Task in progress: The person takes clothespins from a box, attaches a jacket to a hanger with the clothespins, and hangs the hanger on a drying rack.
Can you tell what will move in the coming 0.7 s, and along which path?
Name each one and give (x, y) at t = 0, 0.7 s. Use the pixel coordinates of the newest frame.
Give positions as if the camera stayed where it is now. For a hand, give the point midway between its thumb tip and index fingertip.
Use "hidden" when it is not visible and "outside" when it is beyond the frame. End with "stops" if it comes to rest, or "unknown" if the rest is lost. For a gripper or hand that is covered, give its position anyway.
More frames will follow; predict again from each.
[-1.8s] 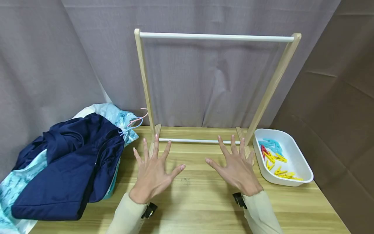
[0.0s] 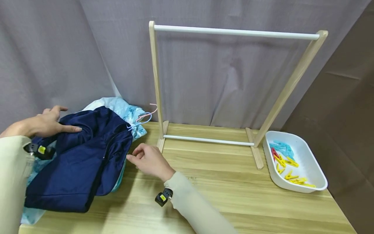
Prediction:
right hand: (137, 156) (129, 159)

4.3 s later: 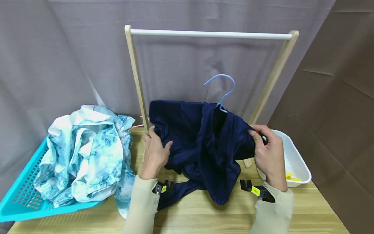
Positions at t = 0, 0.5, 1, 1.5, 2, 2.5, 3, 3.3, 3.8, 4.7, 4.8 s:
navy blue jacket: (202, 143) (200, 163) (194, 156) (193, 154) (195, 154) (193, 152) (194, 153) (195, 154) (196, 156) (197, 159) (198, 160)
blue hanger: (221, 104) (184, 127) (190, 111) (191, 110) (193, 111) (190, 109) (191, 110) (192, 111) (194, 113) (200, 118) (200, 120)
yellow clothespin: hidden hidden hidden hidden (267, 158) (266, 159) (274, 153) (276, 143) (264, 130) (246, 132) (248, 132)
left hand: (169, 131) (166, 126) (157, 126) (153, 124) (153, 123) (152, 123) (152, 123) (153, 123) (156, 124) (161, 127) (160, 129)
right hand: (254, 129) (239, 133) (249, 132) (273, 138) (273, 158) (270, 161) (278, 151) (279, 137) (272, 125) (244, 137) (247, 138)

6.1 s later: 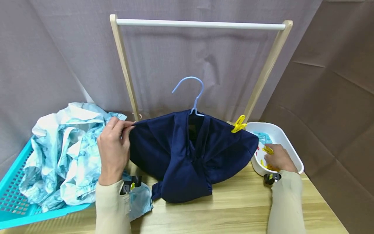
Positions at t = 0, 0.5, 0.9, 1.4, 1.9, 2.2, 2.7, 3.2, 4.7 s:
navy blue jacket: (190, 152) (192, 153) (192, 153) (192, 153) (185, 160) (180, 162) (185, 162) (191, 153) (183, 139)
blue hanger: (195, 109) (197, 109) (198, 110) (199, 109) (206, 101) (204, 111) (204, 110) (200, 110) (185, 96)
yellow clothespin: (239, 124) (241, 125) (241, 126) (241, 125) (243, 125) (244, 127) (244, 128) (243, 126) (221, 128)
yellow clothespin: (268, 150) (267, 152) (279, 142) (272, 128) (178, 125) (152, 121) (148, 120) (145, 120) (157, 103)
left hand: (140, 123) (141, 123) (142, 124) (143, 124) (145, 124) (146, 125) (146, 124) (144, 124) (223, 153)
right hand: (271, 151) (272, 153) (280, 140) (272, 128) (182, 128) (156, 122) (158, 118) (253, 122) (228, 141)

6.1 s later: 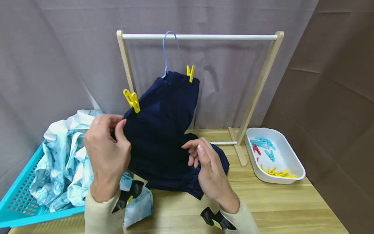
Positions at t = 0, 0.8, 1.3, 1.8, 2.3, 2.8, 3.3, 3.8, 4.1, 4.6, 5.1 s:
navy blue jacket: (165, 131) (162, 129) (161, 124) (157, 119) (155, 110) stops
light blue and white patterned jacket: (69, 162) (69, 162) (69, 162) (69, 162) (69, 162) (69, 162) (74, 155) (67, 158) (68, 157) (55, 145) (66, 140)
pink hanger: hidden hidden hidden hidden hidden hidden hidden hidden hidden (89, 107) (116, 105)
yellow clothespin: (132, 101) (133, 94) (131, 94) (126, 93) stops
left hand: (131, 120) (127, 113) (122, 117) (120, 120) (125, 122) (124, 141) (71, 155) (131, 146) (122, 154) (104, 139) (133, 144)
right hand: (197, 148) (200, 144) (184, 165) (196, 140) unknown

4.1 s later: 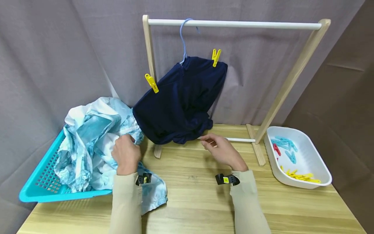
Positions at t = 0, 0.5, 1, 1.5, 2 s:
light blue and white patterned jacket: (98, 146) (97, 135) (112, 129) (110, 131) hidden
pink hanger: hidden (112, 95) (139, 95) (152, 103) hidden
left hand: (140, 144) (124, 128) (154, 136) (158, 148) unknown
right hand: (206, 140) (184, 144) (158, 149) (158, 150) unknown

